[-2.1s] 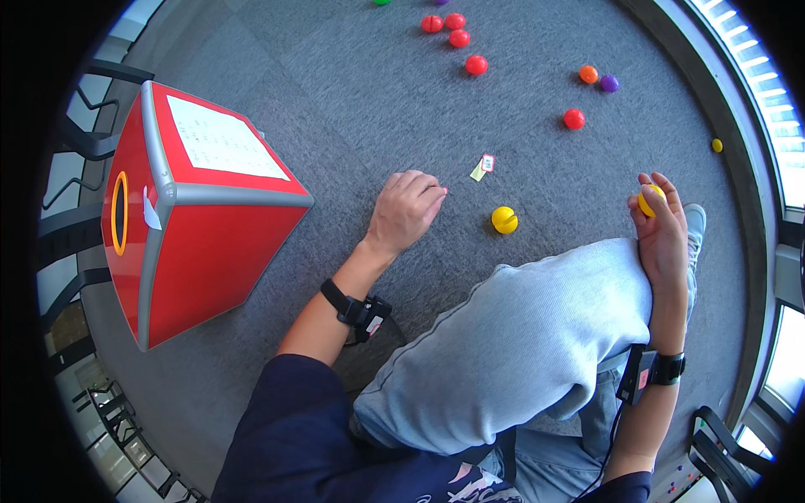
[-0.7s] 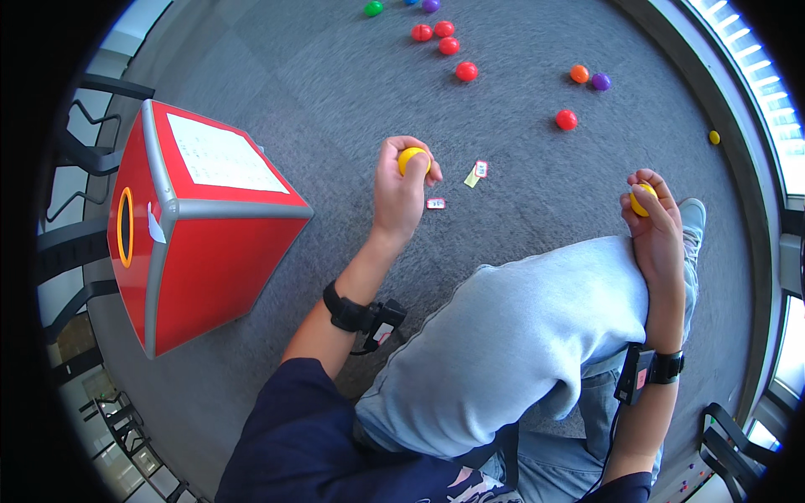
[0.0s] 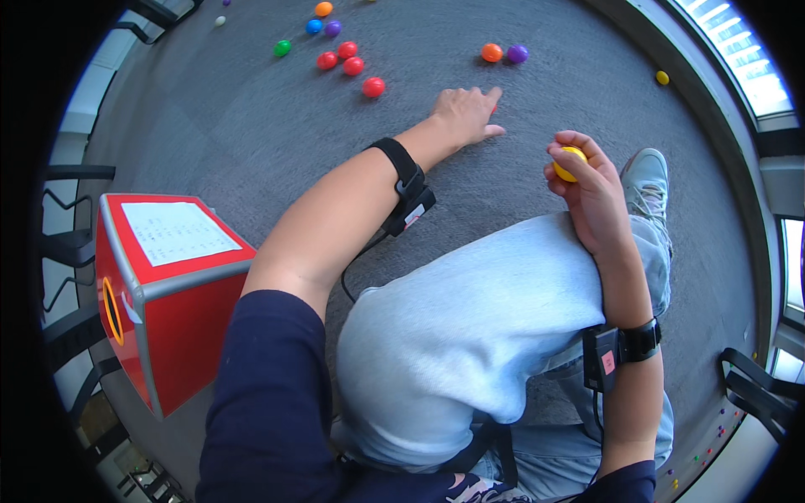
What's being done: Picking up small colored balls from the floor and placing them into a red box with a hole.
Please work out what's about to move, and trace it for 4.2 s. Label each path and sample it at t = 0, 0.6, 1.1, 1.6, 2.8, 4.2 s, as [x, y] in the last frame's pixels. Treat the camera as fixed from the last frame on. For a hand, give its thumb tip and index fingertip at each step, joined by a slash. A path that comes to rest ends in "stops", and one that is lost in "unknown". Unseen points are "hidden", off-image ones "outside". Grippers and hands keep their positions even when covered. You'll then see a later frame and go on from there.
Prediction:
red ball: [492, 109] [507, 86] [562, 174] [177, 148] hidden hidden
orange ball: [492, 53] [492, 53] [492, 53] [492, 53] [492, 53] [345, 210]
purple ball: [517, 54] [517, 54] [517, 54] [517, 54] [517, 54] [337, 176]
left hand: [498, 127]/[491, 95] [535, 97]/[516, 103] [566, 202]/[562, 156] [222, 186]/[202, 132] [472, 75]/[487, 63] [349, 160]/[346, 190]
right hand: [558, 148]/[555, 137] [586, 126]/[558, 134] [599, 121]/[531, 133] [572, 127]/[525, 132] [524, 152]/[511, 143] [535, 143]/[514, 151]

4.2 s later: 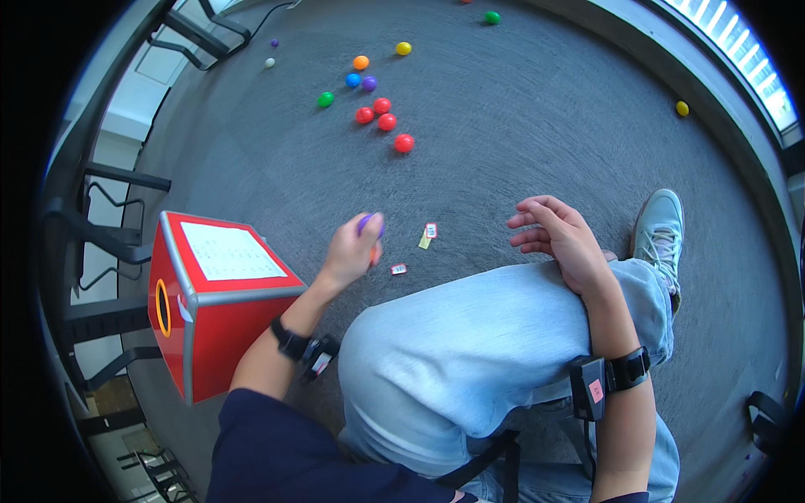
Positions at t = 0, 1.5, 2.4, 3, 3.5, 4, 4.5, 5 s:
red ball: [364, 116] [364, 116] [358, 116] hidden hidden hidden [363, 184] [406, 205]
green ball: [326, 99] [326, 99] [326, 99] [326, 99] [334, 100] [323, 125] [361, 162] [404, 179]
left hand: [380, 214]/[378, 238] [182, 224]/[173, 199] [370, 115]/[358, 111] [337, 114]/[317, 108] [336, 114]/[324, 93] [328, 120]/[323, 117] [354, 157]/[366, 154] [403, 166]/[414, 166]
right hand: [534, 201]/[519, 207] [544, 203]/[530, 203] [527, 210]/[522, 215] [517, 232]/[515, 229] [504, 243]/[506, 237] [509, 232]/[509, 232] [527, 225]/[521, 228] [534, 214]/[528, 220]

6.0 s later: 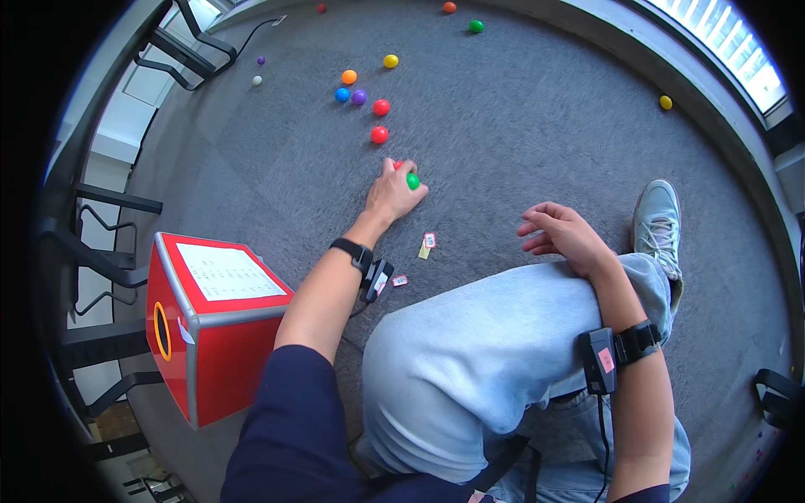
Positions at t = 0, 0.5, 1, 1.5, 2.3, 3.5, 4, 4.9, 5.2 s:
green ball: [413, 181] [154, 298] [159, 319] [161, 325] hidden hidden hidden hidden hidden
red ball: [379, 135] [379, 135] [379, 135] [379, 135] [379, 135] [369, 241] hidden hidden hidden
red ball: [381, 108] [381, 108] [381, 108] [381, 108] [381, 108] [362, 219] [125, 340] hidden hidden
left hand: [423, 188]/[413, 174] [165, 287]/[160, 290] [164, 309]/[162, 312] [166, 315]/[165, 318] [344, 229]/[340, 202] [346, 211]/[360, 208] [110, 335]/[121, 334] [232, 329]/[229, 321] [390, 291]/[385, 281]
right hand: [531, 213]/[524, 218] [544, 211]/[535, 213] [547, 203]/[540, 202] [547, 203]/[539, 204] [557, 207]/[548, 207] [538, 210]/[530, 218] [553, 202]/[546, 205] [566, 198]/[559, 200] [569, 198]/[562, 200]

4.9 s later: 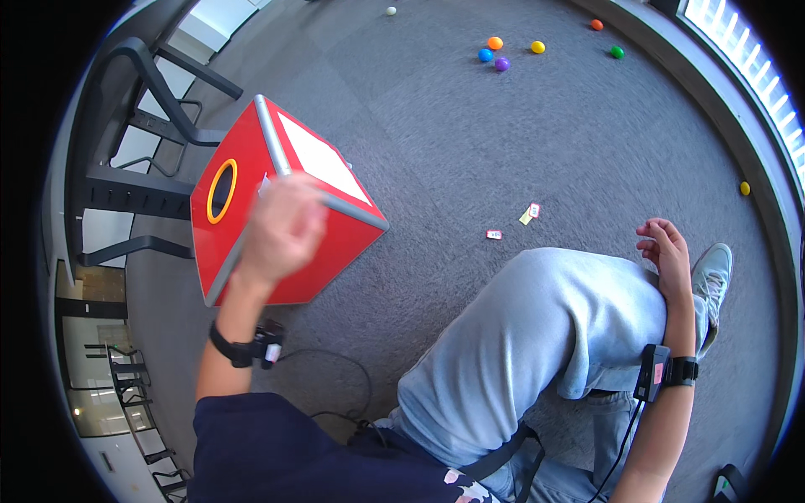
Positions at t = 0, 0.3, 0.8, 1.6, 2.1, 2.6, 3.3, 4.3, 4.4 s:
red-bordered white sticker: [494, 234] [494, 234] [489, 234] [340, 239] [271, 224] [270, 222] [274, 217] [269, 224] [269, 224]
left hand: [315, 207]/[316, 196] [476, 240]/[473, 229] [491, 238]/[484, 229] [341, 243]/[332, 240] [273, 225]/[245, 216] [273, 226]/[251, 206] [271, 216]/[255, 199] [536, 219]/[529, 213] [533, 212]/[526, 204]

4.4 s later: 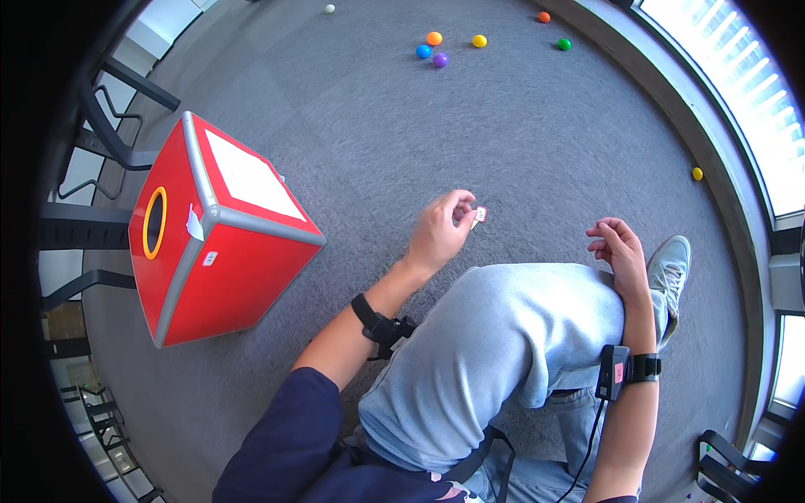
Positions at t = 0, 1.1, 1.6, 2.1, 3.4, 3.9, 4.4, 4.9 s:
red-bordered white sticker: [479, 214] [577, 229] [578, 228] [575, 227] [563, 236] [557, 231] [449, 225] [233, 265]
yellow paper slip: hidden [566, 228] [569, 228] [563, 230] [539, 225] [513, 254] stops
left hand: [481, 217]/[474, 210] [556, 234]/[563, 229] [561, 235]/[563, 227] [568, 232]/[567, 227] [533, 215]/[538, 211] [550, 221]/[548, 222] [441, 232]/[443, 224] [236, 268]/[236, 266]
right hand: [607, 224]/[599, 225] [582, 236]/[570, 239] [585, 232]/[574, 237] [572, 241]/[569, 234] [575, 241]/[568, 243] [570, 242]/[564, 239] [575, 239]/[568, 231] [582, 233]/[572, 229]

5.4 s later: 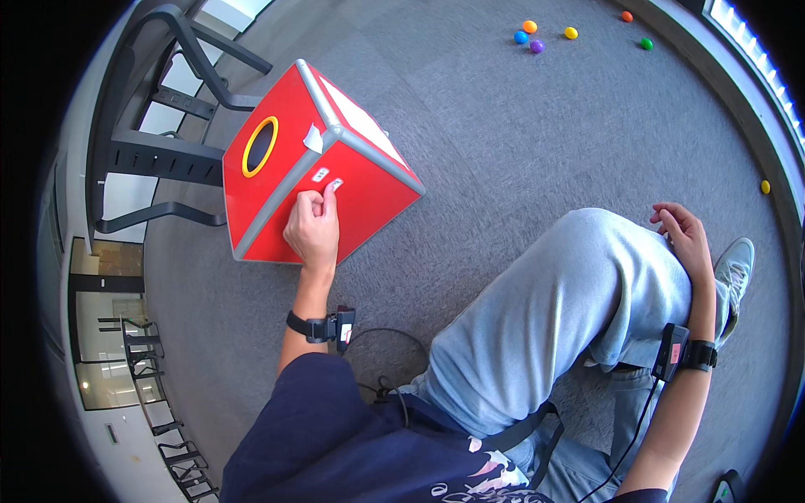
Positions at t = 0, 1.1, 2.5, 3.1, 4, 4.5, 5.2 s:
yellow paper slip: [599, 225] [599, 225] [599, 225] [599, 225] [562, 171] [533, 136] [296, 117]
left hand: [332, 187]/[316, 202] [328, 185]/[282, 164] [586, 247]/[601, 220] [582, 241]/[585, 233] [594, 222]/[597, 220] [522, 142]/[527, 141] [276, 125]/[272, 108]

